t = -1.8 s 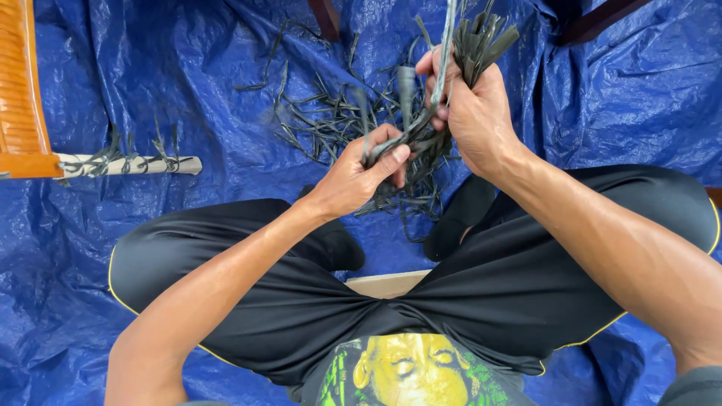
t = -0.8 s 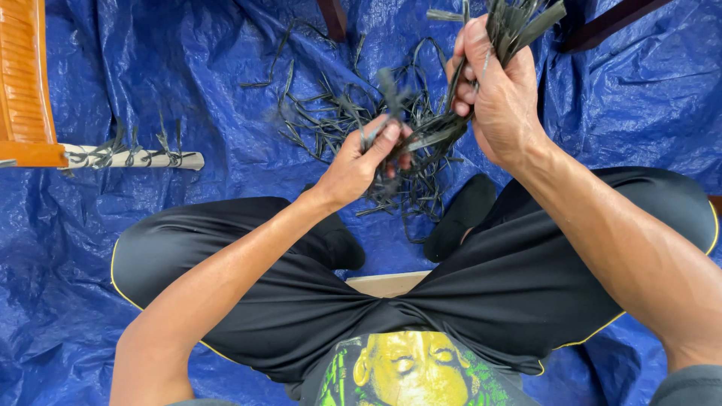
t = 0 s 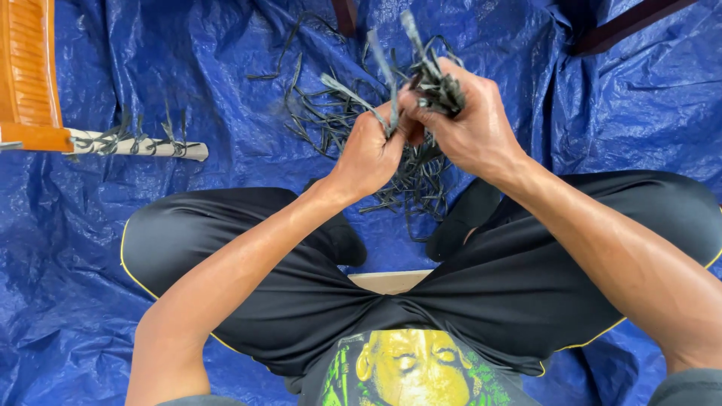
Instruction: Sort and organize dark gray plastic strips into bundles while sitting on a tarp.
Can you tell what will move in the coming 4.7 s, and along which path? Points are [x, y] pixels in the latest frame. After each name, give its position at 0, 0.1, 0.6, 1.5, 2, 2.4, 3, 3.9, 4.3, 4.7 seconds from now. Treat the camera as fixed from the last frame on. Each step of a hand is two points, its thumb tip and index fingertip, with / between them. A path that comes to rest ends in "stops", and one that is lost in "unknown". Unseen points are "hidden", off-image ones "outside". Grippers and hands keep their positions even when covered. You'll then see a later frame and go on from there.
bundle of dark gray plastic strips: [438, 92] [470, 70] [449, 83] [456, 73] [436, 91] [480, 70] [509, 85] [511, 81] [535, 97] [509, 101]
dark gray plastic strip: [355, 98] [366, 102] [380, 92] [410, 44] [377, 42] hidden hidden hidden hidden hidden
left hand: [416, 108]/[423, 104] [421, 110]/[425, 109] [412, 126]/[412, 119] [407, 73]/[428, 51] [335, 17]/[354, 25] unknown
right hand: [406, 98]/[411, 95] [439, 65]/[433, 87] [413, 84]/[409, 89] [440, 58]/[432, 95] [412, 94]/[417, 121] [445, 58]/[449, 81] [481, 72]/[482, 109] [473, 83]/[485, 90] [490, 101]/[517, 112] [464, 100]/[489, 117]

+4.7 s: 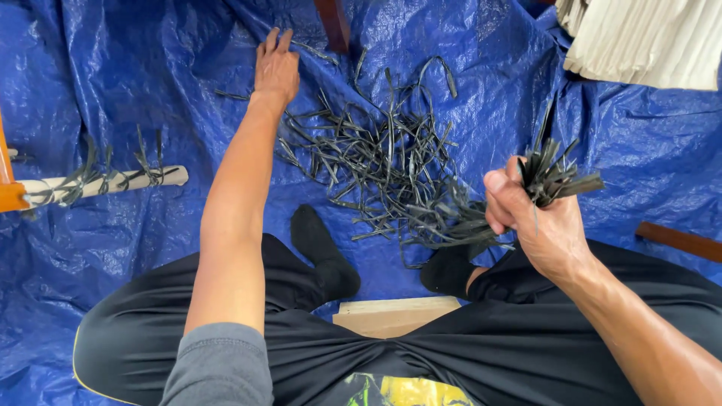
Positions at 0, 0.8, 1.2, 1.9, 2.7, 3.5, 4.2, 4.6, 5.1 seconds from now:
bundle of dark gray plastic strips: [541, 186] [533, 182] [617, 213] [669, 219] [608, 161] [624, 174] [601, 192] [582, 180] [580, 190]
folded dark gray plastic strip: hidden hidden hidden hidden hidden hidden [469, 140] [526, 174] [512, 179]
left hand: [292, 73]/[294, 60] [370, 122]/[374, 112] [502, 210]/[514, 204] [445, 110]/[432, 89] [518, 236]/[532, 217] [413, 130]/[403, 112] [467, 173]/[460, 147] [509, 209]/[510, 195] [512, 212]/[513, 205]
right hand: [490, 178]/[518, 199] [491, 172]/[500, 187] [592, 189]/[571, 213] [635, 200]/[620, 234] [577, 147]/[555, 166] [597, 159]/[575, 199] [554, 183]/[545, 168] [527, 191]/[534, 160] [528, 201]/[523, 178]

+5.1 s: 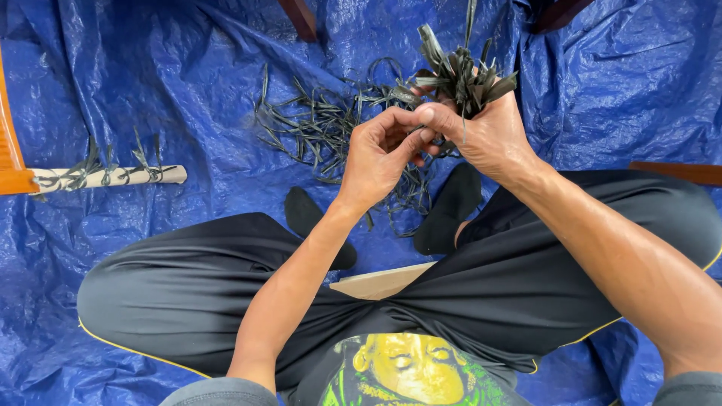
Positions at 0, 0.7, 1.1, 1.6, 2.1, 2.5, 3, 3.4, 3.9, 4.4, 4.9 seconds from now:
bundle of dark gray plastic strips: [465, 90] [491, 77] [528, 76] [506, 86] [464, 100] [442, 98] [446, 96] [493, 80] [514, 140] [508, 114] [491, 79]
left hand: [425, 130]/[428, 125] [432, 136]/[441, 122] [361, 124]/[364, 101] [323, 109]/[313, 100] [323, 76]/[329, 66] [409, 119]/[412, 109] [416, 89]/[408, 71] [491, 161]/[483, 139] [360, 140]/[355, 139] [277, 135]/[274, 143] [282, 93]/[272, 92]
right hand: [421, 106]/[422, 91] [472, 68]/[460, 98] [503, 65]/[489, 93] [481, 76]/[473, 107] [428, 99]/[440, 127] [423, 101]/[415, 96] [419, 99]/[420, 114] [461, 64]/[453, 97] [593, 55]/[609, 111] [524, 70]/[512, 113] [491, 65]/[483, 98]

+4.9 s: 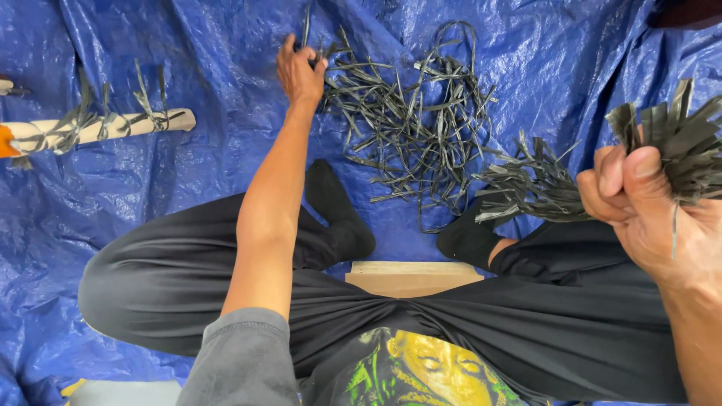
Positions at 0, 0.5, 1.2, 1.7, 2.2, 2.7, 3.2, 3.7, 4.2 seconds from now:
bundle of dark gray plastic strips: [632, 175] [635, 149] [605, 178] [586, 188] [629, 179] [630, 179] [593, 175] [600, 173] [634, 163]
long dark gray plastic strip: [306, 39] [336, 25] [488, 300] [537, 224] [553, 218] hidden hidden hidden hidden
left hand: [322, 61]/[311, 59] [337, 41]/[333, 40] [499, 202]/[499, 197] [509, 180]/[514, 170] [500, 165]/[525, 154] [514, 177]/[532, 155] [503, 156]/[518, 148] [551, 174]/[572, 132] [566, 201]/[591, 143]
right hand: [643, 163]/[608, 188] [613, 147]/[587, 172] [572, 161]/[545, 165] [543, 190]/[542, 166] [591, 161]/[571, 180] [581, 172]/[556, 158] [553, 165]/[544, 180] [562, 212]/[545, 155] [613, 158]/[573, 126]

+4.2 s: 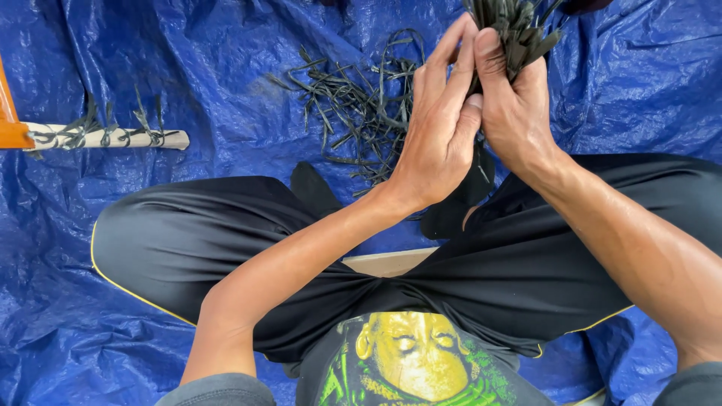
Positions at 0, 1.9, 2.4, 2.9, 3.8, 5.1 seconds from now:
bundle of dark gray plastic strips: [505, 51] [423, 84] [377, 99] [380, 88] [352, 103] [383, 66]
left hand: [473, 102]/[469, 36] [445, 122]/[438, 136] [403, 129]/[399, 146] [398, 117]/[395, 131] [358, 68]/[393, 61] [392, 127]/[406, 112]

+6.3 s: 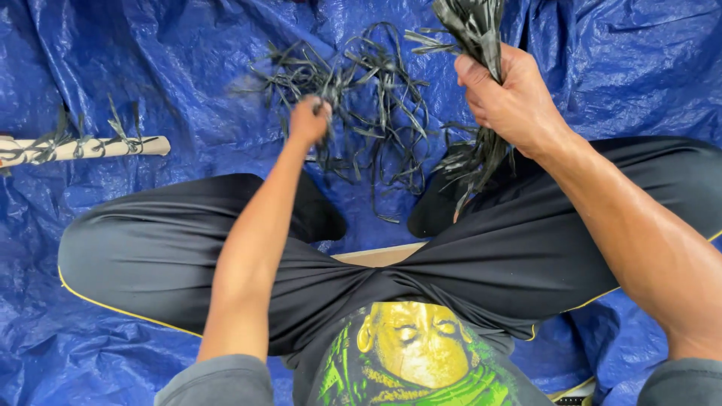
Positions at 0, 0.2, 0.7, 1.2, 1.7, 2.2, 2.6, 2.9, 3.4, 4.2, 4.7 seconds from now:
bundle of dark gray plastic strips: [487, 79] [469, 79] [452, 95] [444, 79] [455, 84] [444, 90] [443, 91] [461, 86] [473, 82] [433, 116] [457, 92]
wide gray plastic strip: [325, 99] [300, 54] [312, 43] [391, 97] [350, 108] [418, 109] [429, 115] hidden hidden hidden hidden
left hand: [330, 106]/[326, 108] [309, 55]/[312, 65] [322, 51]/[336, 63] [389, 129]/[384, 128] [361, 123]/[370, 123] [404, 176]/[397, 171] [401, 189]/[395, 186] [394, 192]/[388, 189] [329, 123]/[328, 121] [367, 102]/[372, 102] [411, 152]/[404, 152]
right hand: [458, 62]/[467, 85] [435, 77]/[455, 92] [435, 45]/[431, 87] [441, 36]/[406, 56] [441, 44]/[436, 74] [434, 54]/[416, 69] [434, 47]/[407, 70] [455, 25]/[434, 52] [466, 13]/[449, 10] [412, 77]/[404, 102] [441, 47]/[417, 61]

